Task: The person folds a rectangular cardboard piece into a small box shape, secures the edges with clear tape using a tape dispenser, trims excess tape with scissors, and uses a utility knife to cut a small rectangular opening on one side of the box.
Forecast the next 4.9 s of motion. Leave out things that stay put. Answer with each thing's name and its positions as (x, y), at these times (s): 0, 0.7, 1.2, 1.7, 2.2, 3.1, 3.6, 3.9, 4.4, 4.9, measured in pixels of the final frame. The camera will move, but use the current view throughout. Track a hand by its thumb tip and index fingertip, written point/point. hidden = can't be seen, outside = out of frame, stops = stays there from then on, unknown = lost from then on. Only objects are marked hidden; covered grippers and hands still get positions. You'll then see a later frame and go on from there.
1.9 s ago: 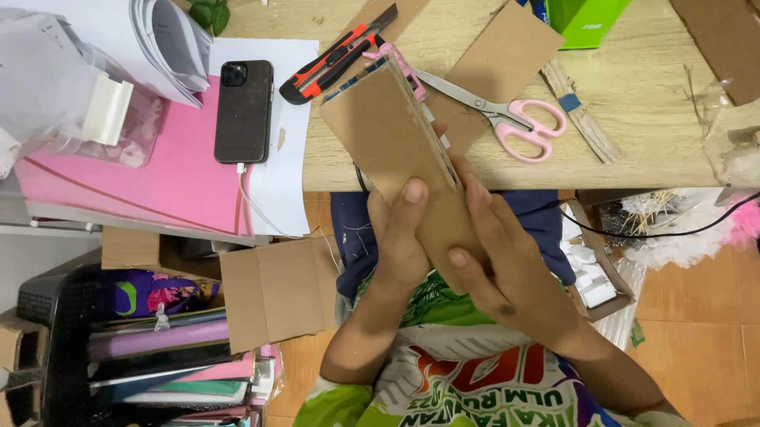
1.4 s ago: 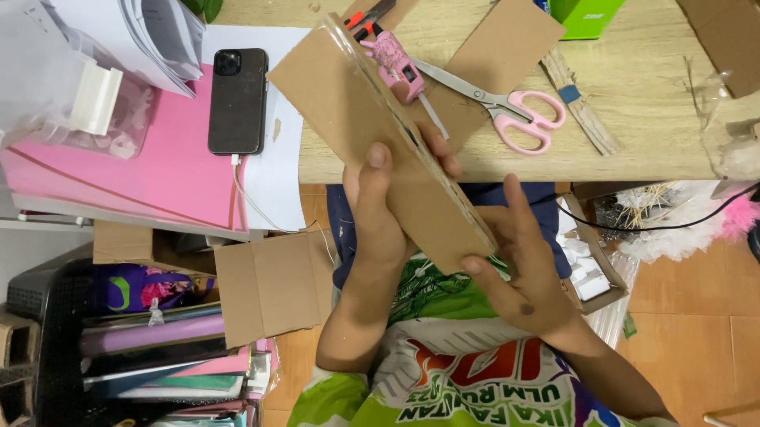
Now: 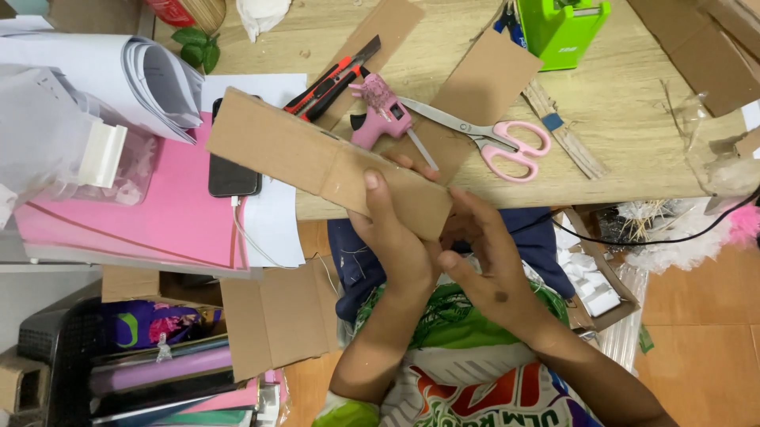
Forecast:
long folded cardboard box: (330, 166) (431, 130) (459, 129) (461, 143) (465, 162) (472, 202) (519, 188) (525, 205) (504, 215) (524, 189)
left hand: (374, 176)/(377, 157) (516, 193)/(497, 150) (548, 163)/(548, 98) (537, 173)/(540, 119) (548, 165)/(543, 151) (444, 226)/(417, 213) (461, 228)/(462, 199) (473, 229)/(478, 202) (471, 208)/(472, 120) (474, 244)/(469, 154)
right hand: (443, 254)/(458, 184) (514, 187)/(530, 121) (546, 171)/(564, 89) (540, 184)/(558, 129) (551, 175)/(560, 153) (568, 210)/(581, 194) (583, 159)/(597, 102) (562, 139)/(577, 93) (519, 158)/(518, 132) (548, 119)/(553, 97)

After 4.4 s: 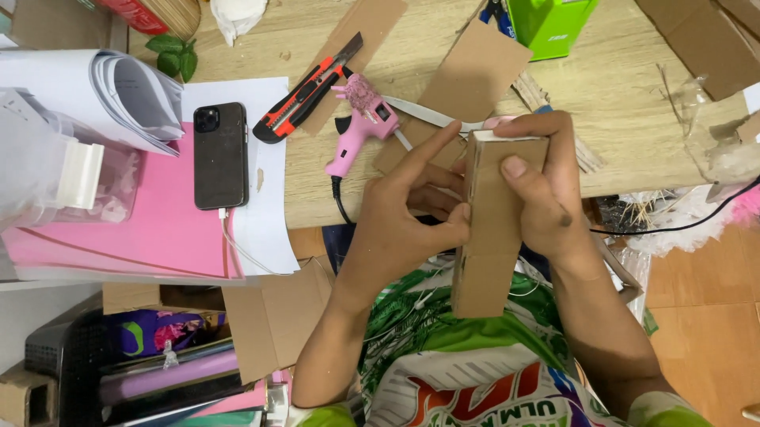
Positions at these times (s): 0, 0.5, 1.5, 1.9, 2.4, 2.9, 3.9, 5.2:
long folded cardboard box: (496, 223) (516, 195) (539, 185) (548, 172) (559, 150) (469, 99) (481, 63) (480, 57)
clear tape strip: hidden hidden hidden hidden hidden hidden (590, 22) (586, 52)
left hand: (462, 216)/(459, 124) (467, 253)/(458, 158) (483, 264)/(492, 229) (476, 259)/(489, 205) (438, 264)/(455, 187) (517, 125)/(525, 54) (542, 82)/(559, 20) (531, 78)/(561, 17)
right hand: (509, 162)/(508, 134) (538, 123)/(543, 97) (577, 112)/(584, 81) (594, 101)/(596, 75) (646, 89)/(662, 70) outside/(650, 2) (599, 36)/(594, 27) (589, 76)/(637, 38)

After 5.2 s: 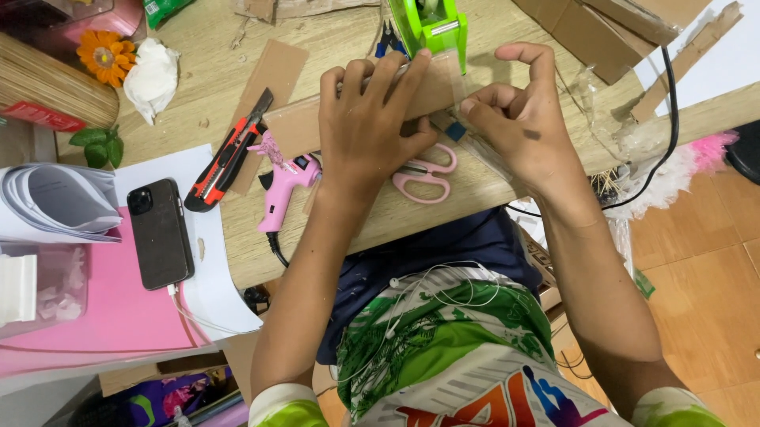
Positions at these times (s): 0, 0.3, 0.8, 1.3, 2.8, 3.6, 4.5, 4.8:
long folded cardboard box: (362, 104) (362, 103) (365, 103) (367, 103) (366, 127) (361, 139) (357, 158) (357, 157)
clear tape strip: (456, 81) (457, 82) (458, 80) (457, 82) (456, 93) (453, 96) (451, 102) (446, 103)
left hand: (418, 111)/(421, 56) (419, 111)/(420, 54) (421, 110)/(419, 54) (422, 115)/(420, 55) (418, 129)/(429, 98) (413, 137)/(424, 109) (412, 153)/(421, 121) (411, 150)/(420, 121)
right hand: (465, 102)/(498, 60) (466, 105)/(495, 65) (466, 106)/(493, 72) (465, 106)/(471, 74) (448, 133)/(441, 92) (435, 142)/(428, 108) (452, 84)/(440, 103) (443, 88)/(440, 92)

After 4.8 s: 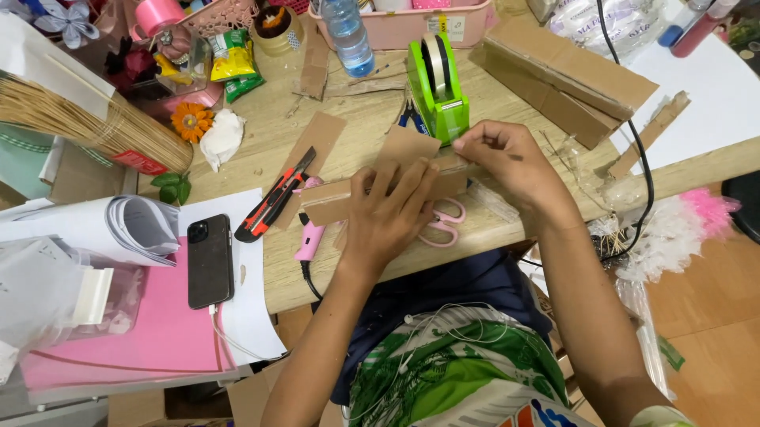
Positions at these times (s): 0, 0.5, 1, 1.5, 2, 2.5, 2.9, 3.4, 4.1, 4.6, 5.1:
long folded cardboard box: (386, 192) (383, 175) (389, 168) (392, 166) (389, 169) (388, 167) (389, 175) (384, 174) (354, 223) (331, 244) (372, 154)
clear tape strip: (455, 157) (455, 146) (458, 144) (461, 146) (459, 149) (462, 147) (464, 148) (456, 154) (446, 195) hidden hidden
left hand: (427, 189)/(434, 167) (421, 172)/(429, 163) (451, 173)/(423, 113) (444, 172)/(424, 141) (446, 176)/(419, 142) (447, 178)/(421, 137) (456, 182)/(431, 148) (444, 172)/(427, 152) (415, 220)/(412, 212) (400, 255)/(399, 258) (371, 227)/(386, 220)
right hand: (452, 146)/(450, 149) (456, 140)/(452, 137) (457, 158)/(466, 124) (456, 173)/(465, 126) (456, 176)/(457, 127) (457, 180)/(464, 123) (460, 174)/(460, 140) (451, 128)/(453, 138) (439, 176)/(439, 177) (433, 210)/(432, 216) (455, 228)/(458, 188)

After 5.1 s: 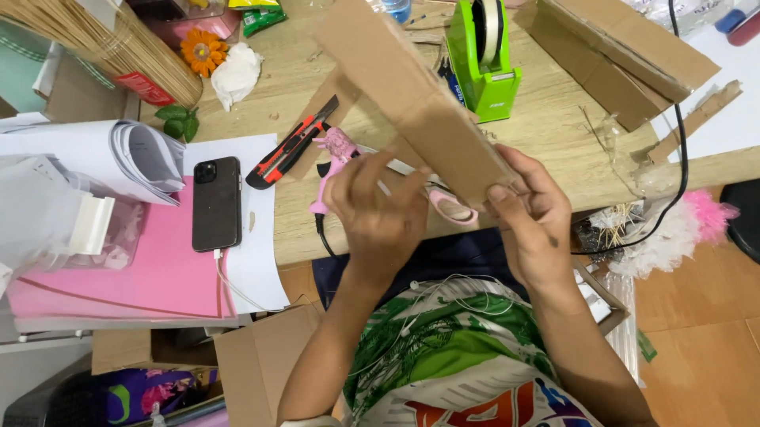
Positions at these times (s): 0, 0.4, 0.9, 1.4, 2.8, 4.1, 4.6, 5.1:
long folded cardboard box: (416, 101) (474, 164) (475, 163) (490, 136) (496, 125) (501, 127) (508, 119) (513, 119)
clear tape strip: hidden hidden hidden hidden (499, 42) (511, 129) stops
left hand: (407, 180)/(426, 172) (406, 218)/(369, 217) (468, 196)/(454, 141) (483, 164)/(472, 116) (488, 150)/(478, 108) (485, 156)/(471, 111) (489, 151)/(476, 103) (490, 150)/(479, 101)
right hand: (496, 191)/(501, 150) (567, 161)/(566, 134) (575, 63)/(574, 47) (495, 59)/(536, 79) (505, 26)/(498, 43) (517, 152)/(539, 139) (514, 161)/(530, 158) (511, 164)/(526, 164)

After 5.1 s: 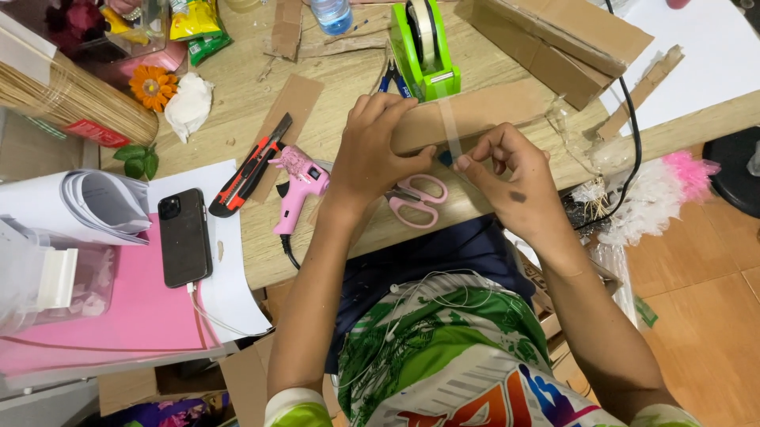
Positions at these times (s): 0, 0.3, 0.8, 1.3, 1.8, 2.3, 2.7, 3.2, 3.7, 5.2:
long folded cardboard box: (454, 116) (455, 116) (459, 114) (459, 116) (461, 114) (450, 122) (468, 164) (477, 173) (455, 179) (451, 158)
green tape dispenser: (424, 47) (424, 47) (424, 47) (424, 47) (424, 47) (424, 47) (434, 77) (422, 64) (411, 68) (411, 68)
clear tape strip: (450, 128) (451, 128) (452, 123) (450, 118) (448, 116) (445, 121) (463, 153) (469, 164) (450, 173) (452, 151)
left hand: (437, 150)/(417, 103) (438, 150)/(418, 103) (441, 149)/(417, 102) (439, 146)/(418, 104) (437, 147)/(419, 110) (429, 157)/(420, 119) (448, 198)/(433, 143) (447, 202)/(432, 154) (435, 207)/(417, 168) (436, 180)/(424, 158)
right hand: (459, 160)/(474, 159) (463, 164)/(476, 162) (464, 165)/(480, 163) (456, 150)/(487, 156) (457, 146)/(481, 119) (494, 145)/(492, 104) (481, 100)/(479, 89) (471, 72)/(456, 74) (440, 140)/(437, 91) (447, 143)/(433, 91)

